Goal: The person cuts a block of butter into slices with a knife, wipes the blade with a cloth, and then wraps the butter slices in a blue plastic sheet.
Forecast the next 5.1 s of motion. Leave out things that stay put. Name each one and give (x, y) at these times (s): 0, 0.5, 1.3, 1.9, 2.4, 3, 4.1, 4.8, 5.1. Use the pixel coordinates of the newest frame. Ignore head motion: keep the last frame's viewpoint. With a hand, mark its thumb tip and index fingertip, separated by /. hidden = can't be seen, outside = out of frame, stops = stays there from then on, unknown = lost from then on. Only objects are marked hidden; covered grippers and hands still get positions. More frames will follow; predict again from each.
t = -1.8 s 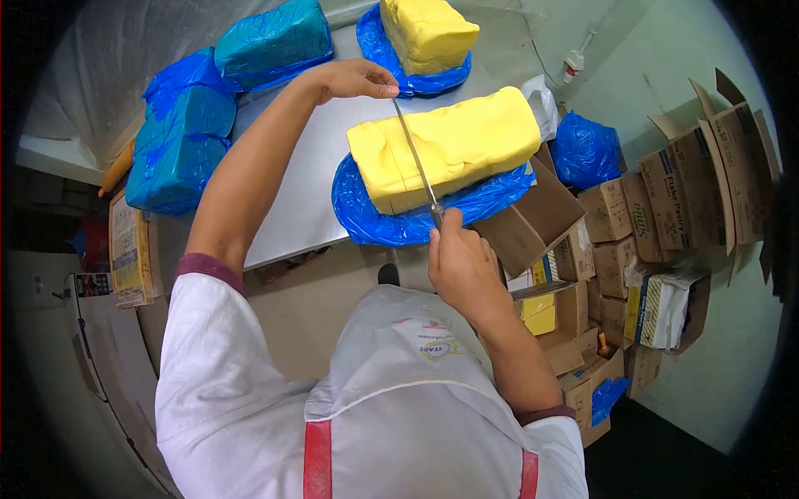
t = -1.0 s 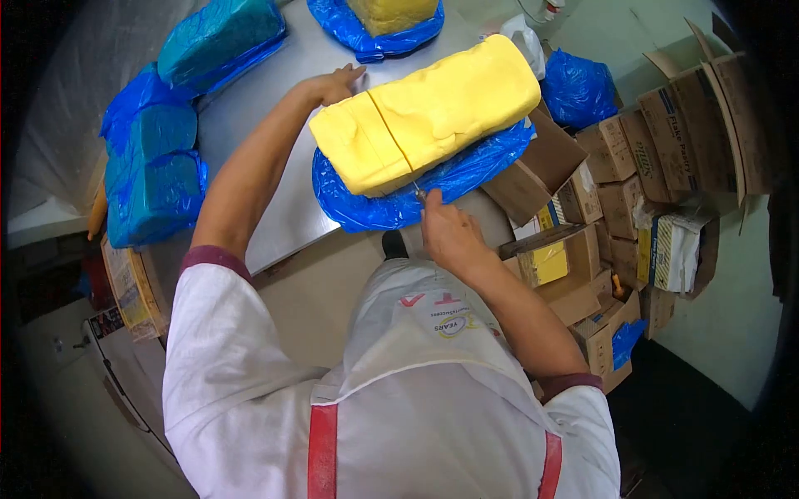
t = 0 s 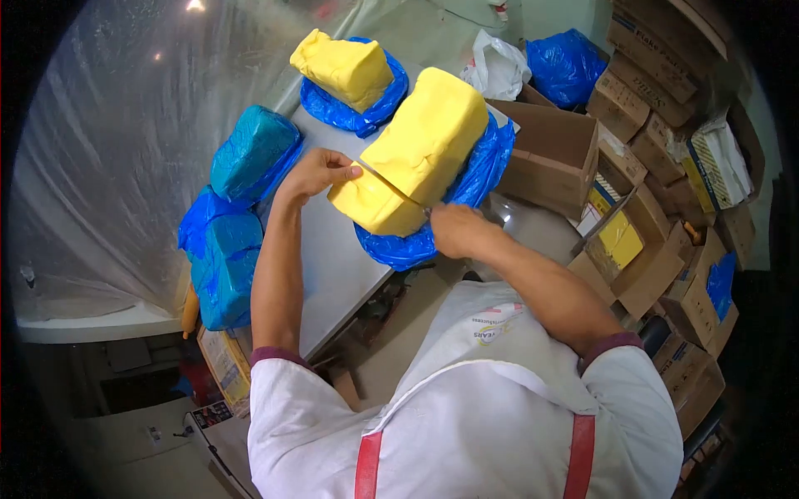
long kitchen knife: (398, 191) (485, 186) (402, 173) (418, 183) (419, 190) (417, 185) (415, 161) (423, 172) (427, 177)
left hand: (360, 173)/(355, 174) (339, 137)/(339, 131) (353, 132)/(350, 128) (378, 156)/(371, 143) (383, 161)/(374, 132) (373, 164)/(364, 170) (359, 123)/(354, 126) (382, 146)/(371, 144) (385, 162)/(376, 161)
right hand: (446, 232)/(446, 224) (552, 262)/(556, 245) (438, 215)/(453, 208) (456, 218)/(460, 210) (455, 222)/(463, 217) (465, 228)/(470, 219) (460, 201)/(470, 191) (467, 207)/(471, 198) (462, 209)/(471, 203)

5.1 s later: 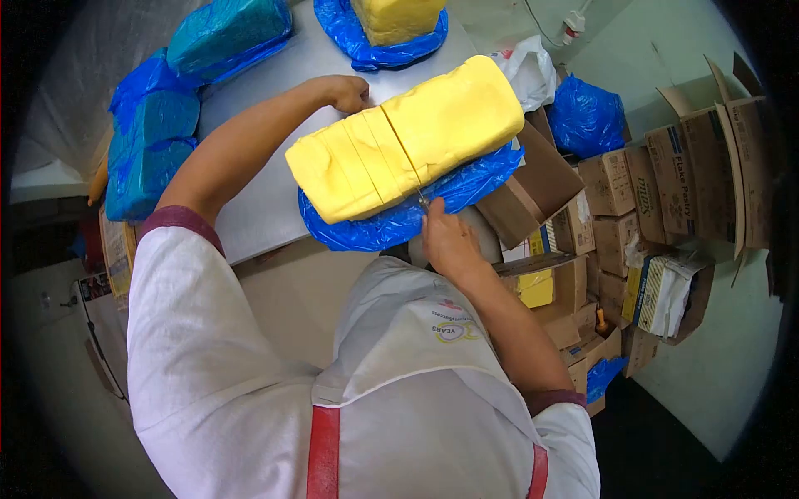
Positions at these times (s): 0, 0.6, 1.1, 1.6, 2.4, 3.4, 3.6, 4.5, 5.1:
long kitchen knife: (407, 160) (401, 150) (412, 208) (430, 140) (423, 140) (415, 149) (419, 150) (461, 126) (447, 129)
left hand: (369, 115)/(360, 106) (381, 97)/(369, 90) (382, 104)/(371, 88) (414, 40)/(396, 41) (401, 70)/(384, 63) (420, 71)/(396, 75) (407, 107)/(387, 97) (439, 32)/(417, 34) (430, 46)/(417, 35)
right hand: (426, 220)/(438, 218) (405, 204)/(418, 207) (422, 273)/(437, 268) (440, 238)/(459, 230) (434, 218)/(449, 215) (423, 204)/(435, 206) (424, 206)/(436, 205) (472, 224)/(489, 216) (459, 214)/(476, 212)

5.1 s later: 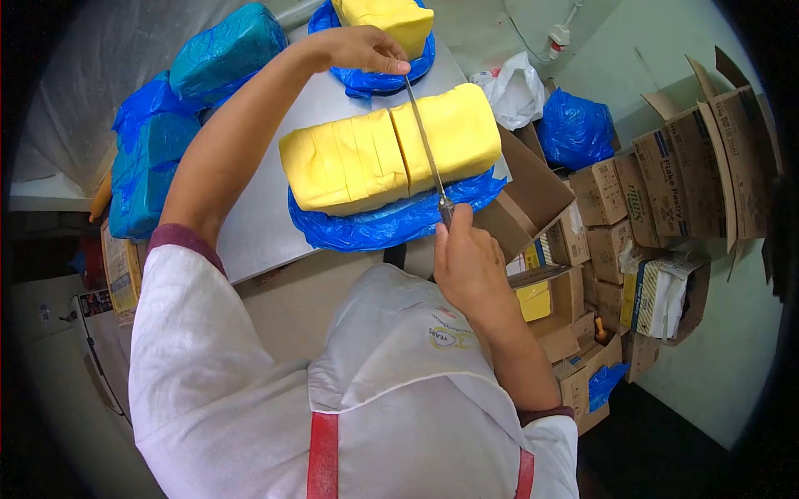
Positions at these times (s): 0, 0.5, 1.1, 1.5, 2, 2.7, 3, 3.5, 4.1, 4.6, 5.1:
long kitchen knife: (428, 150) (423, 158) (420, 172) (415, 164) (440, 217) (449, 144) (446, 146) (440, 155) (434, 166) (432, 159) (440, 165)
left hand: (411, 74)/(400, 62) (402, 103)/(395, 87) (388, 123)/(382, 113) (417, 123)/(394, 115) (414, 130)/(396, 114) (432, 67)/(413, 64) (429, 63)/(415, 63) (416, 93)/(410, 88) (398, 119)/(387, 111) (431, 113)/(409, 106) (431, 128)/(408, 113)
right hand: (440, 228)/(457, 226) (435, 224)/(450, 224) (428, 222)/(439, 221) (429, 223)/(439, 221) (461, 301)/(470, 295) (459, 221)/(475, 216) (458, 221)/(473, 220) (452, 217)/(466, 217) (442, 217)/(453, 217) (442, 219)/(453, 218) (457, 221)/(461, 212)

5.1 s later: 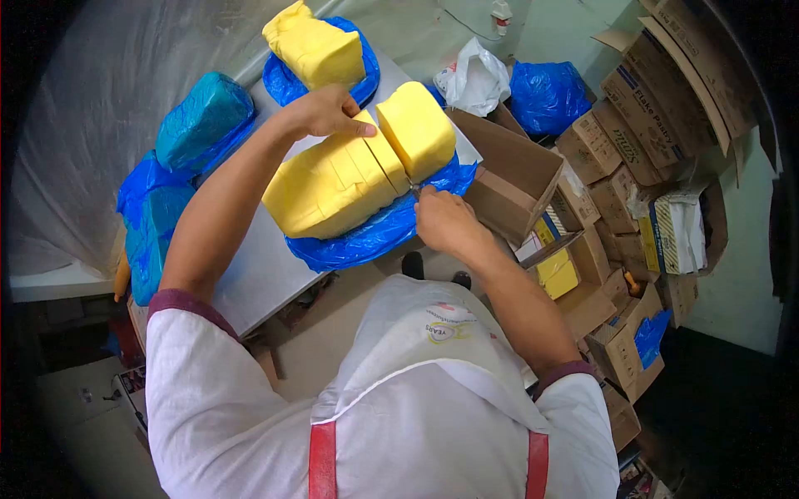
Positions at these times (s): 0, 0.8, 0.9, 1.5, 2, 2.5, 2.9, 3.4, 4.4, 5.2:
long kitchen knife: (399, 165) (410, 129) (410, 130) (409, 140) (412, 150) (415, 160) (411, 157) (416, 164) (536, 159) (480, 120)
left hand: (374, 135)/(356, 129) (382, 69)/(369, 77) (383, 69)/(371, 78) (386, 88)/(370, 91) (378, 108)/(369, 110) (372, 130)/(367, 126) (393, 99)/(374, 105) (415, 95)/(392, 93) (404, 104)/(386, 103) (404, 106)/(389, 98)
right hand: (430, 211)/(433, 201) (437, 192)/(451, 185) (438, 191)/(451, 184) (437, 196)/(451, 193) (437, 200)/(449, 196) (436, 203)/(444, 200) (434, 205)/(443, 200) (443, 206)/(445, 198) (542, 247)/(544, 235) (463, 181)/(474, 173)

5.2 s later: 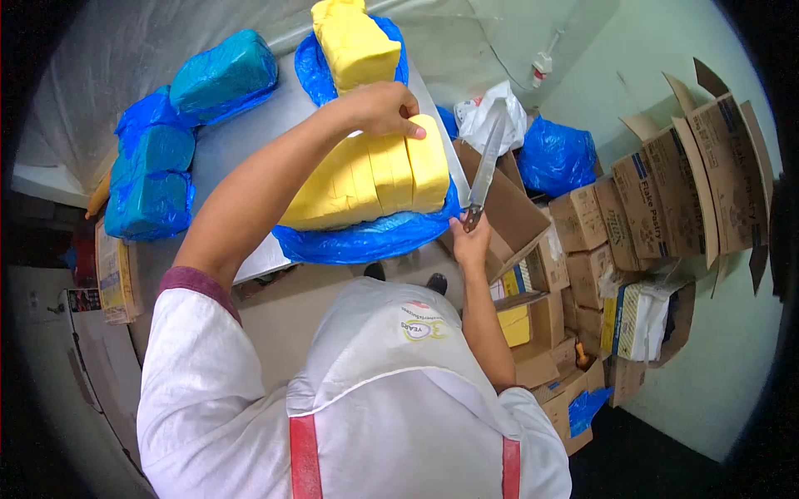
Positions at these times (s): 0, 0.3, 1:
long kitchen knife: (486, 168) (472, 151) (450, 147)
left hand: (419, 136)/(408, 122) (409, 124)/(397, 111) (386, 61)/(372, 67)
right hand: (450, 220)/(462, 216) (440, 204)/(451, 199) (465, 222)/(473, 213)

